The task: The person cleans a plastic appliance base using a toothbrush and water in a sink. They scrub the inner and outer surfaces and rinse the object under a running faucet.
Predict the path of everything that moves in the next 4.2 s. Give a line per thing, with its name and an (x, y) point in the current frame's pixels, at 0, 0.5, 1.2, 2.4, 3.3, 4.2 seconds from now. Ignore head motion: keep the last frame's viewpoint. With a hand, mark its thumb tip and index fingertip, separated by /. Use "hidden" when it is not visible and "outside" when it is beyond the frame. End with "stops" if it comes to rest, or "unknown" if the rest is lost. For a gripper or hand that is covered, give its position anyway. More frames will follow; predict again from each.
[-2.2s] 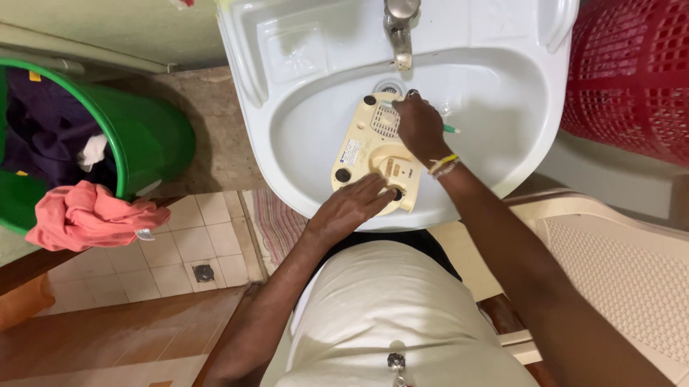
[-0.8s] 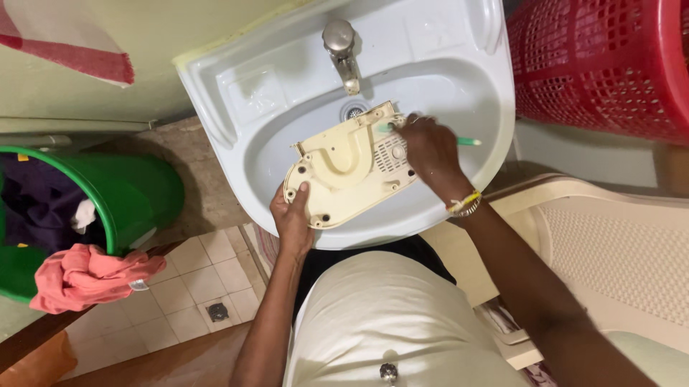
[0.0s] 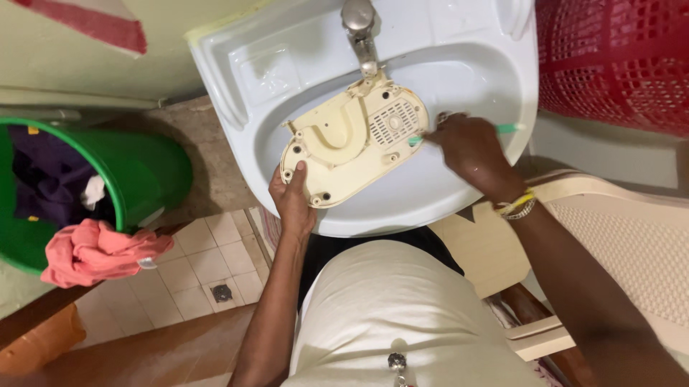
cream plastic appliance base: (353, 143) (367, 139) (376, 130) (353, 149) (365, 156) (362, 160)
green and white toothbrush: (465, 134) (413, 153) (380, 187) (453, 128) (428, 136) (421, 124)
left hand: (303, 163)/(301, 154) (328, 156)/(317, 140) (312, 151)/(319, 140) (302, 168)/(298, 155) (312, 169)/(310, 159) (314, 174)/(311, 160)
right hand: (433, 138)/(417, 138) (385, 156)/(372, 144) (360, 185)/(349, 176) (449, 132)/(441, 122) (438, 153)/(417, 132) (435, 141)/(411, 116)

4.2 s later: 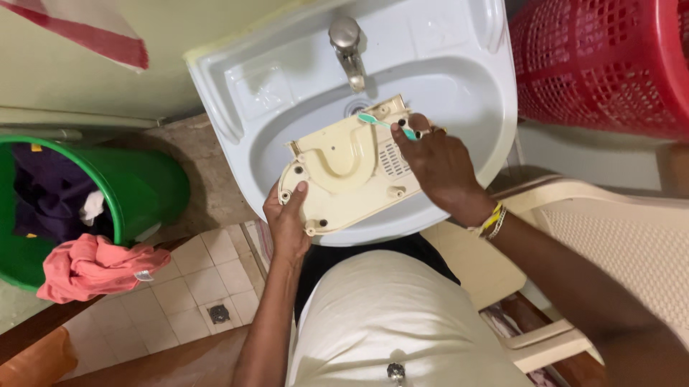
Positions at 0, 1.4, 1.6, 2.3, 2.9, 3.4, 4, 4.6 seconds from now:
cream plastic appliance base: (351, 169) (352, 170) (361, 176) stops
green and white toothbrush: (406, 131) (444, 114) (451, 128) (452, 141) (422, 145) (414, 137) (410, 135) (402, 126)
left hand: (305, 184)/(302, 171) (295, 185)/(292, 170) (299, 182)/(298, 167) (407, 133)/(407, 110) (390, 120)/(389, 105) (386, 119)/(388, 104) (379, 114)/(380, 106) (384, 119)/(384, 110)
right hand: (421, 147)/(396, 125) (429, 126)/(444, 94) (426, 142)/(419, 137) (421, 150)/(415, 141) (429, 162)/(423, 131) (416, 157)/(411, 125) (410, 155)/(406, 122) (409, 153)/(406, 118)

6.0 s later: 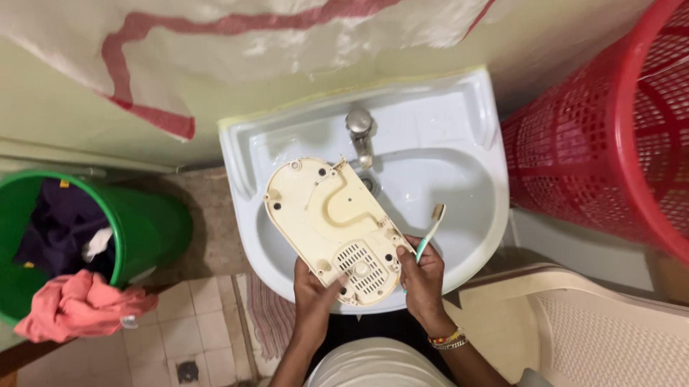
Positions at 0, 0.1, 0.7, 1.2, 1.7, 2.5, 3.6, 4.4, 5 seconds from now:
cream plastic appliance base: (336, 229) (334, 231) (315, 223) (313, 216) (311, 213) (313, 215) (318, 196) (321, 194) (320, 191)
green and white toothbrush: (425, 241) (421, 242) (402, 249) (403, 251) (401, 252) (385, 230) (414, 259) (380, 268) (374, 267)
left hand: (341, 274)/(309, 249) (336, 267)/(323, 247) (320, 245)/(308, 232) (319, 238)/(308, 226) (314, 235)/(303, 222) (317, 236)/(307, 225) (322, 221)/(322, 213) (321, 214)/(320, 207) (323, 212)/(321, 205)
right hand: (400, 248)/(398, 239) (397, 249)/(395, 240) (404, 264)/(403, 236) (405, 270)/(398, 240) (404, 268)/(397, 240) (391, 244)/(379, 214) (417, 267)/(411, 250) (392, 281)/(369, 259) (386, 282)/(366, 254)

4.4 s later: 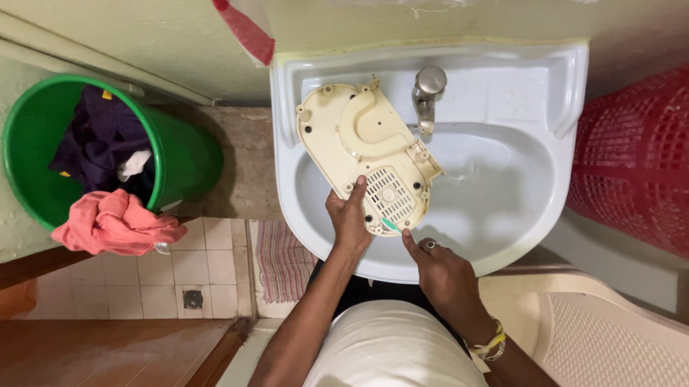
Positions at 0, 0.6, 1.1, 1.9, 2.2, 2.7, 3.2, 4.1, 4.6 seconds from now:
cream plastic appliance base: (366, 158) (365, 155) (364, 155) (365, 152) (365, 150) (365, 150) (364, 147) (363, 158) (388, 178)
green and white toothbrush: (416, 244) (411, 242) (408, 234) (439, 234) (418, 238) (417, 231) (455, 212) (436, 240) (413, 240)
left hand: (362, 179)/(361, 172) (366, 177)/(362, 170) (365, 175)/(362, 168) (365, 172)/(359, 165) (364, 172)/(358, 165) (365, 171)/(361, 164) (365, 172)/(361, 164) (365, 179)/(359, 170) (351, 198)/(373, 192)
right hand: (425, 258)/(406, 233) (420, 258)/(406, 228) (414, 248)/(399, 222) (450, 243)/(427, 228) (434, 247)/(402, 230) (431, 239)/(401, 226) (460, 221)/(442, 197) (437, 249)/(422, 221) (430, 246)/(405, 224)

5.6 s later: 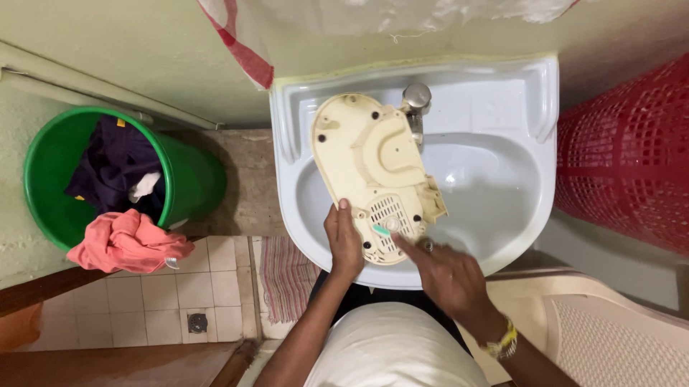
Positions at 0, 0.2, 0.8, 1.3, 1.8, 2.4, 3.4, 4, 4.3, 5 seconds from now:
cream plastic appliance base: (375, 177) (375, 179) (359, 173) (382, 184) (395, 193) (396, 190) (427, 218) (430, 212) (430, 208) (428, 202)
green and white toothbrush: (407, 246) (412, 247) (426, 247) (413, 250) (415, 239) (411, 242) (435, 219) (456, 207) (449, 213) (443, 212)
left hand: (343, 199)/(361, 199) (344, 201)/(361, 195) (328, 199)/(346, 191) (332, 207)/(361, 191) (345, 208)/(376, 207) (327, 210)/(368, 193) (393, 221)/(397, 215) (397, 216)/(399, 212) (396, 218)/(401, 211) (391, 214)/(392, 207)
right hand: (423, 251)/(406, 240) (428, 262)/(405, 237) (435, 262)/(418, 234) (434, 270)/(407, 237) (427, 259)/(406, 228) (419, 258)/(404, 231) (457, 224)/(418, 215) (469, 219)/(441, 197) (462, 230)/(434, 201) (449, 227)/(428, 200)

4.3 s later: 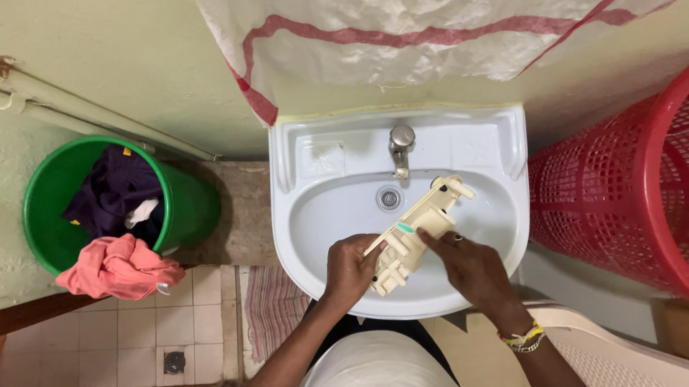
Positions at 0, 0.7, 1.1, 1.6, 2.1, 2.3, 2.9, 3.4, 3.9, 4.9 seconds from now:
cream plastic appliance base: (417, 234) (415, 228) (410, 226) (403, 228) (394, 251) (392, 254) (397, 257) (389, 243) (402, 239) (391, 248)
green and white toothbrush: (435, 240) (429, 239) (465, 205) (470, 217) (446, 222) (429, 221) (438, 229) (507, 222) (489, 237) (472, 255)
left hand: (384, 243)/(389, 237) (379, 240)/(381, 233) (376, 242)/(379, 233) (375, 226)/(373, 222) (380, 233)/(375, 228) (381, 233)/(377, 229) (384, 236)/(382, 230) (353, 227)/(356, 223) (434, 236)/(426, 198) (433, 240)/(410, 227)
right hand: (447, 256)/(420, 227) (435, 252)/(415, 227) (473, 221)/(460, 193) (475, 219)/(473, 208) (460, 231)/(434, 218) (440, 234)/(416, 220) (444, 243)/(423, 228) (485, 225)/(491, 198) (461, 229)/(459, 223) (474, 265)/(468, 236)

